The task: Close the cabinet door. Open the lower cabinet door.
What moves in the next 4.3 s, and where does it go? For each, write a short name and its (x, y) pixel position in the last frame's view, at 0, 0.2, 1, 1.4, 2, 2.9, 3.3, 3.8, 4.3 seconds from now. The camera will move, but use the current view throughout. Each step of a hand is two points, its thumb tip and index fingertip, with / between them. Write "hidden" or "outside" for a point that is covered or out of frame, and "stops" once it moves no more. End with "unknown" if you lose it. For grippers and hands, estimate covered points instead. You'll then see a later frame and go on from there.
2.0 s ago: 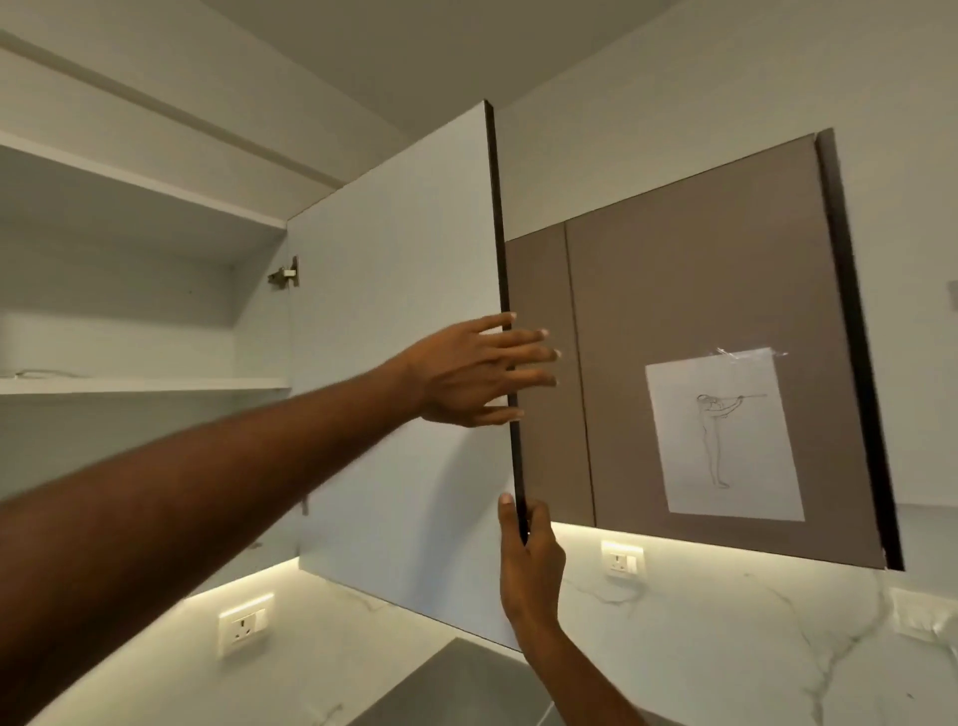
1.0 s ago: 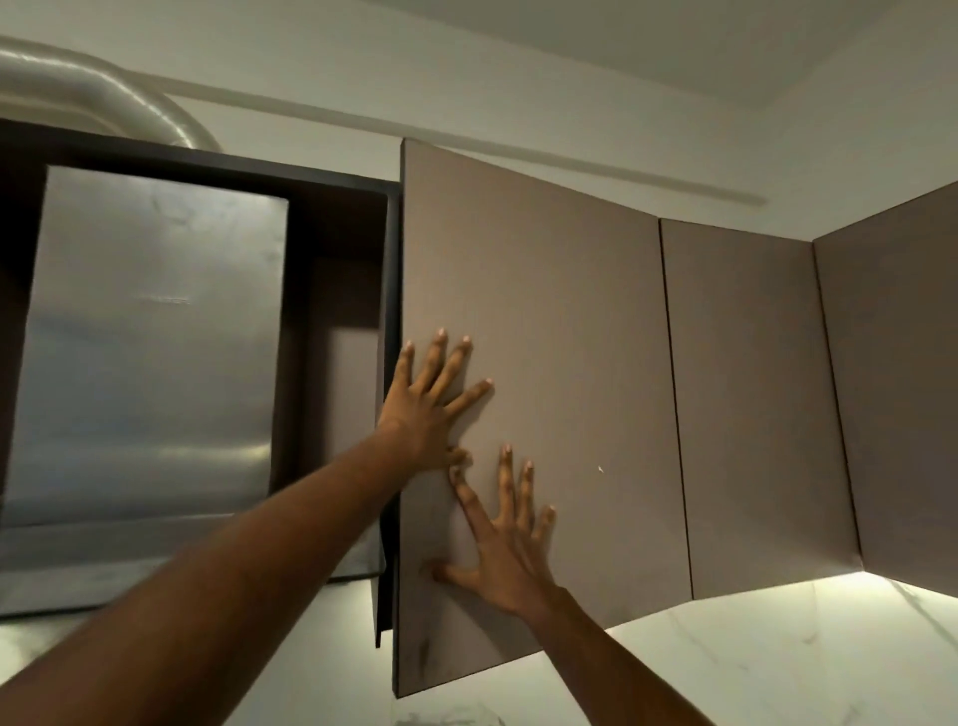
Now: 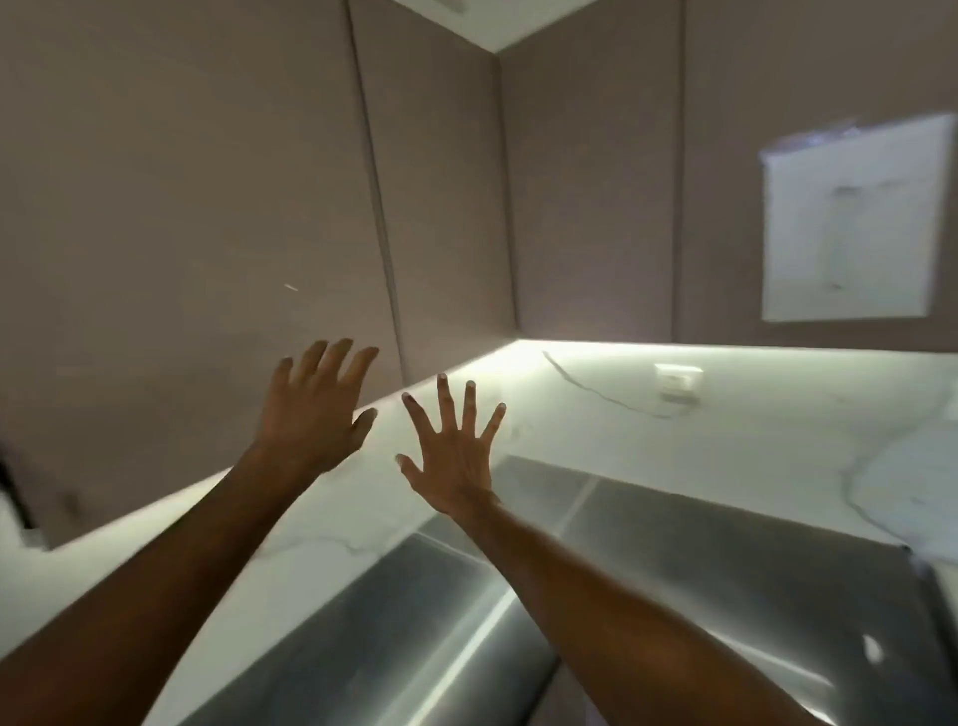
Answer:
left hand: (385, 427)/(376, 364) (527, 588)/(510, 502) outside outside/(686, 708) (702, 703)/outside outside outside unknown
right hand: (413, 473)/(426, 415) (596, 591)/(608, 529) outside (713, 725)/outside outside outside outside outside outside

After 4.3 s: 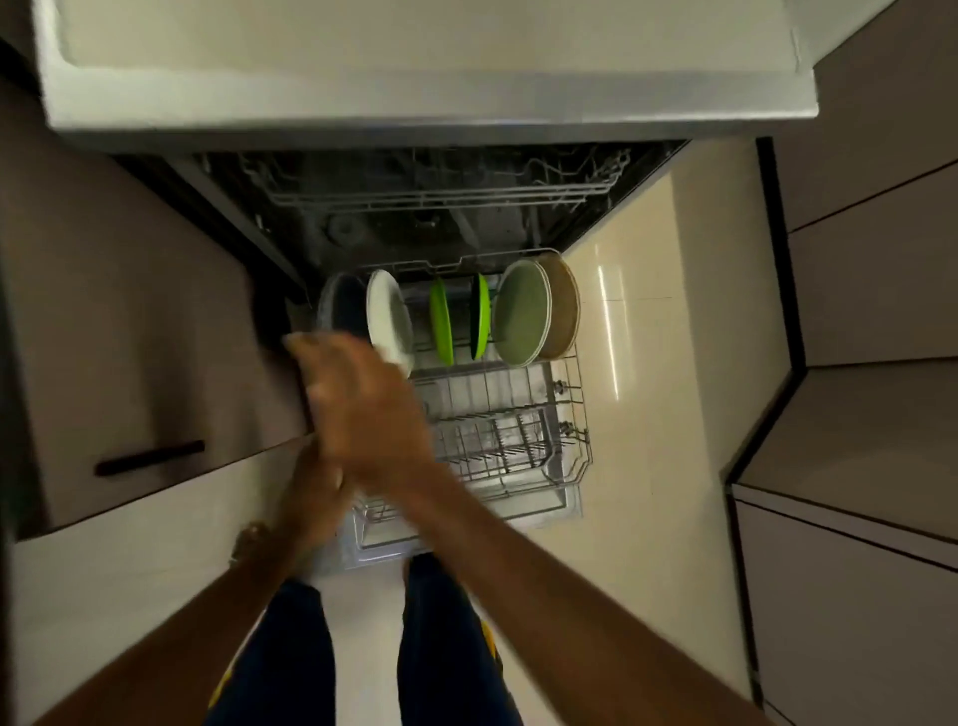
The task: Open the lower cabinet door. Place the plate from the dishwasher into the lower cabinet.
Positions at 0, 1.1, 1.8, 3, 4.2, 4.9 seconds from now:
gray speckled plate: (341, 307) (344, 364) (41, 717) (51, 293) (144, 200) (144, 200)
tan plate: (561, 305) (564, 357) (143, 687) (104, 302) (149, 190) (149, 190)
left hand: (345, 408)/(321, 397) (336, 406)/(329, 416) outside/(65, 677) (63, 297)/(94, 283) (168, 246)/(143, 220) (136, 362)/(120, 323)
right hand: (339, 417)/(309, 373) (577, 384)/(575, 375) (231, 692)/(172, 666) (162, 323)/(141, 301) (201, 250)/(211, 232) (187, 373)/(192, 349)

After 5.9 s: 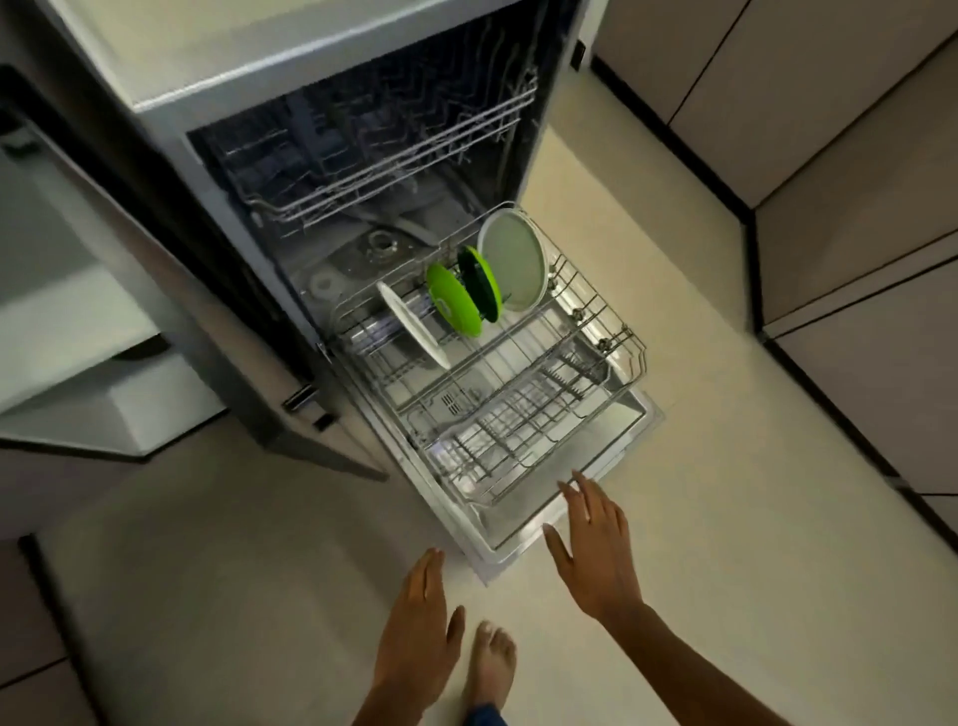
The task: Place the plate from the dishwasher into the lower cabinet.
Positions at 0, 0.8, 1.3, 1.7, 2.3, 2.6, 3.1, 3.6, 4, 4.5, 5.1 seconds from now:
white plate: (413, 325) (422, 306) (438, 315) (515, 470) outside outside outside outside outside outside outside
white plate: (513, 260) (514, 241) (544, 284) (557, 438) (322, 717) (100, 539) outside outside outside outside outside
left hand: (466, 586)/(437, 529) (432, 337)/(413, 347) (436, 357)/(434, 372) (499, 507)/(505, 480) outside (23, 564)/(63, 520) outside (52, 383)/(11, 345) (23, 308)/outside (13, 266)/outside (79, 444)/(53, 382)
right hand: (553, 525)/(566, 485) (530, 266)/(542, 264) (560, 326)/(561, 324) (588, 479)/(573, 452) outside/(347, 711) (245, 534)/(179, 500) (124, 330)/(64, 289) (94, 361)/(97, 311) (51, 307)/(54, 253) (30, 268)/(31, 197) (112, 397)/(108, 349)

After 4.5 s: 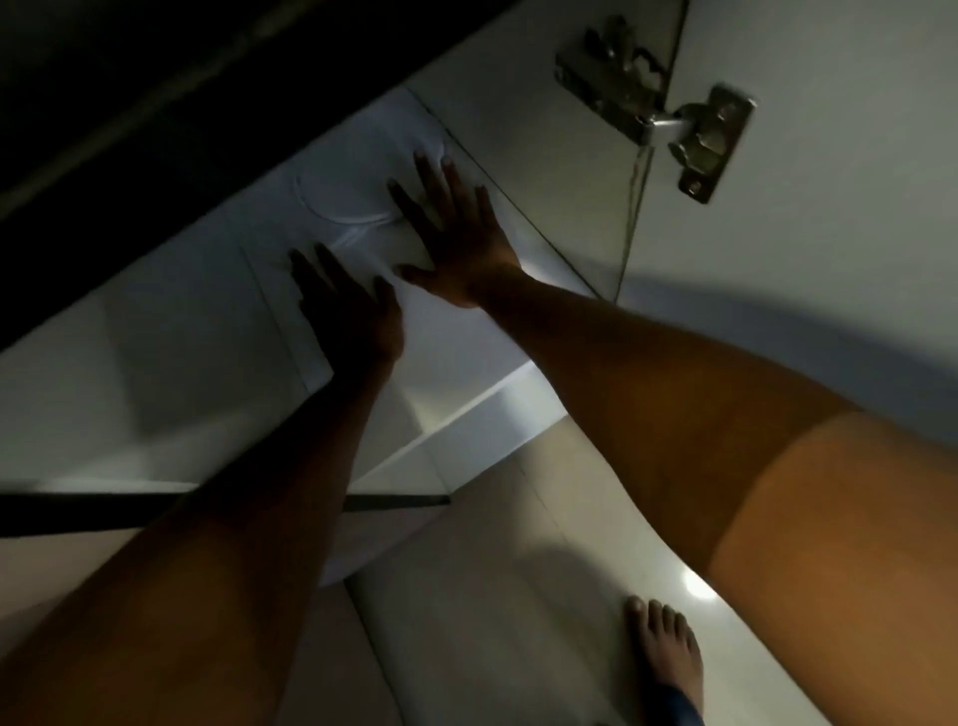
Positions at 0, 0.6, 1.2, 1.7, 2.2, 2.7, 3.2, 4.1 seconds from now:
white plate: (307, 217) (307, 240) stops
white plate: (367, 165) (394, 187) stops
small green plate: (939, 275) (939, 275) (939, 275) (939, 275) (939, 275) (947, 267) outside outside
left hand: (381, 281)/(323, 261) (485, 521)/(456, 434) outside outside outside outside/(902, 256) outside outside
right hand: (397, 283)/(399, 192) (523, 455)/(512, 384) outside outside outside outside outside outside

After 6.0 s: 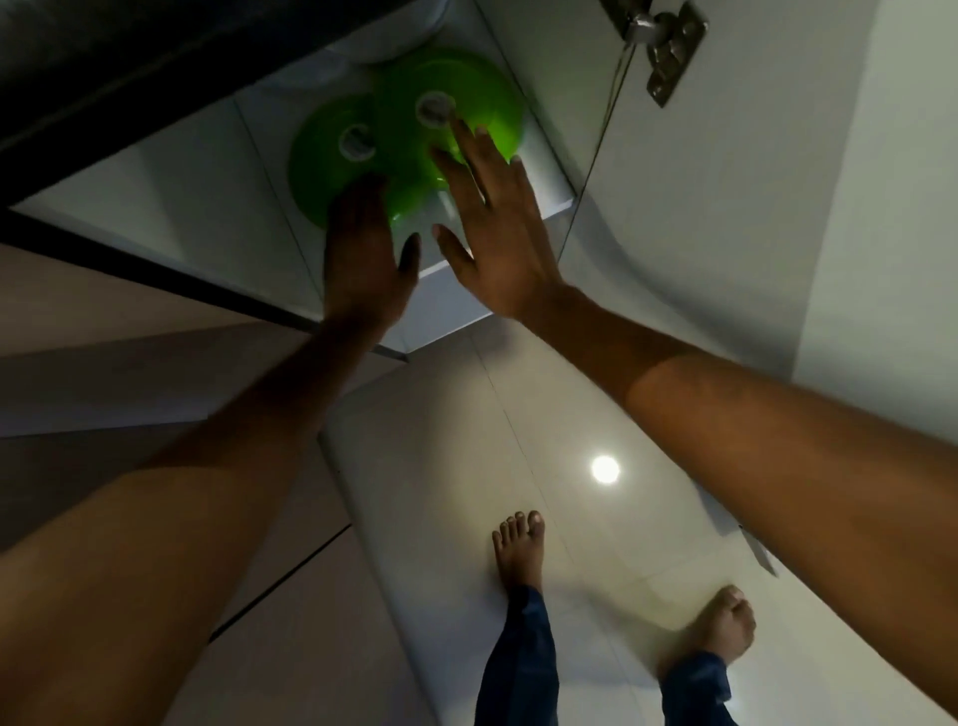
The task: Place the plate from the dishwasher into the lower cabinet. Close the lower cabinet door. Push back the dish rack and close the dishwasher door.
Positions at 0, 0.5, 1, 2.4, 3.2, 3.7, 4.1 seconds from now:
brown base cabinet door with black handle: (778, 210) (778, 210) (691, 236) (431, 183) (547, 273) stops
small green plate with dark inside: (446, 117) (545, 87) (545, 87) hidden hidden hidden hidden

